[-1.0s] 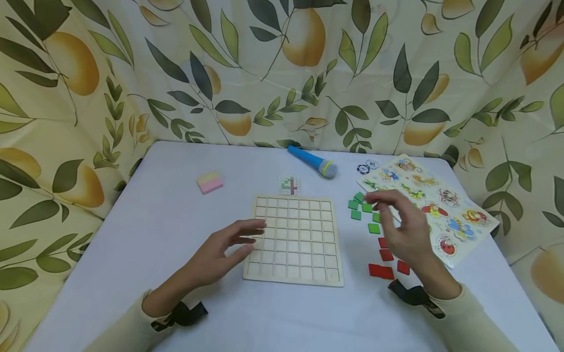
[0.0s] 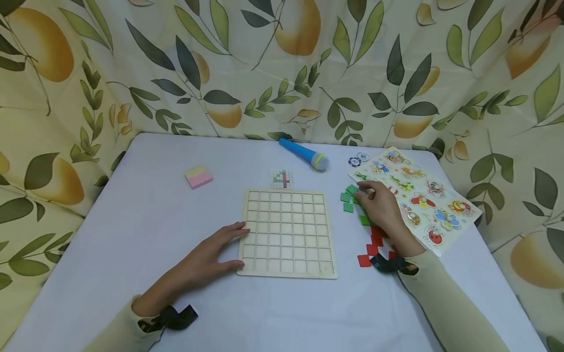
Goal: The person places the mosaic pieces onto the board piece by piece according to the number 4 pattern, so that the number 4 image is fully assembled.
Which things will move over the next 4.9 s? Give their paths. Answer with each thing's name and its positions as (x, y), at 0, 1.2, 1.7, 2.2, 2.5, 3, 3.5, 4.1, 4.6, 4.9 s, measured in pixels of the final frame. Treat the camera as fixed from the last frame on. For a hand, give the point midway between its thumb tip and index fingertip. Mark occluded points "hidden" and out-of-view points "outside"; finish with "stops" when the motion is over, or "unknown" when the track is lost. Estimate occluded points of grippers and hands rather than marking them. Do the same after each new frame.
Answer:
green square mosaic tile: hidden (314, 195) (295, 197) stops
green square mosaic tile: (348, 207) (348, 207) (348, 207) (348, 207) (348, 207) (348, 207) (348, 206) (323, 208) (287, 207) (285, 206)
right hand: (366, 189) (327, 196) (309, 198) unknown

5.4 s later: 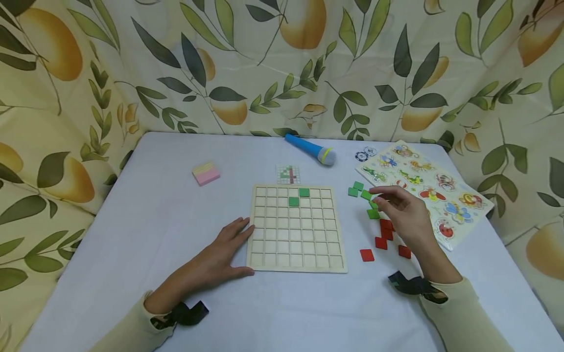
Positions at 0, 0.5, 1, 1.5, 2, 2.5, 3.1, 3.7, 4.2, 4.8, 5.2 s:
light green square mosaic tile: (373, 214) (372, 214) (372, 213) (372, 214) (370, 214) (336, 212) (288, 212) (282, 212) stops

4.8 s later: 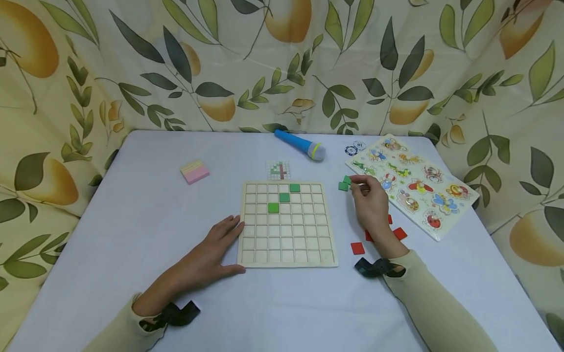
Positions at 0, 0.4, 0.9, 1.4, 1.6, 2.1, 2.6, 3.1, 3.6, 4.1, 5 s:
light green square mosaic tile: (355, 186) (355, 186) (354, 187) (343, 185) (316, 195) (267, 218) (260, 217) stops
right hand: (362, 180) (366, 184) (366, 188) (354, 188) (329, 196) (278, 219) (273, 220) (325, 178) (357, 178) (355, 186) (352, 187)

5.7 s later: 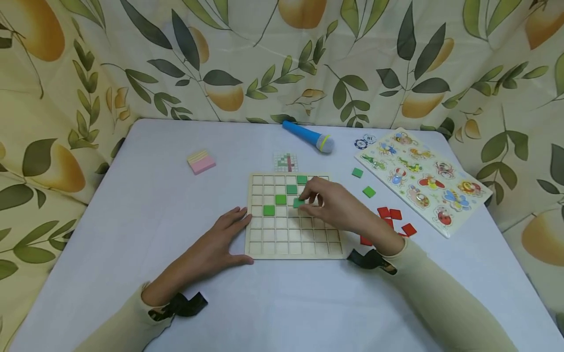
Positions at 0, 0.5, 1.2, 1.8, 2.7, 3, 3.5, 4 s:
green square mosaic tile: (299, 203) (267, 222) stops
light green square mosaic tile: (369, 192) (369, 192) (369, 192) (369, 192) (365, 193) (336, 191) (281, 221) hidden
right hand: (310, 206) (279, 227) (288, 219) (378, 178) (372, 192) (343, 193) (290, 222) (288, 225)

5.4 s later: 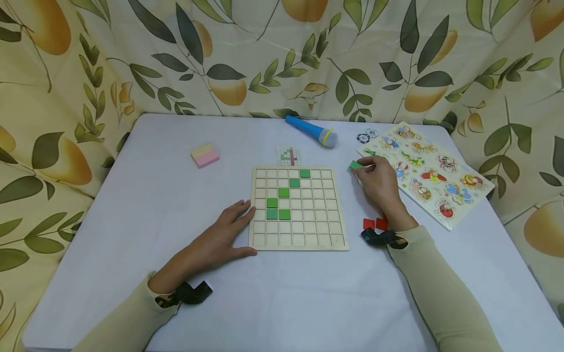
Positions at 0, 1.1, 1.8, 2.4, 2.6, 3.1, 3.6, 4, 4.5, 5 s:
green square mosaic tile: (356, 165) (295, 214) stops
red square mosaic tile: (411, 222) (411, 222) (411, 222) (412, 222) (414, 219) (342, 190) (305, 182) stops
right hand: (365, 167) (309, 220) (429, 206) (422, 221) (422, 220) (354, 194) (317, 187) (319, 186) (392, 202) (381, 226)

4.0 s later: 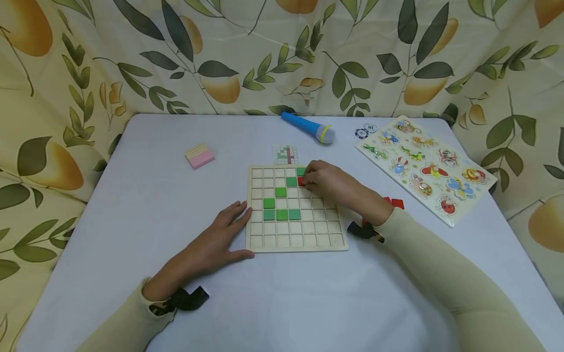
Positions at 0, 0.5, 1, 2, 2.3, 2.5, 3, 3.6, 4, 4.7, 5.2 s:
red square mosaic tile: (368, 223) (368, 223) (369, 222) (310, 196) (303, 191) stops
red square mosaic tile: (382, 222) (382, 222) (382, 222) (382, 222) (382, 222) (382, 222) (382, 222) (382, 222) (383, 223) (369, 220) (308, 202)
right hand: (316, 185) (392, 201) (380, 224) (323, 202) (314, 197) (314, 196) (353, 201) (396, 223) (396, 226) (381, 223) (321, 206)

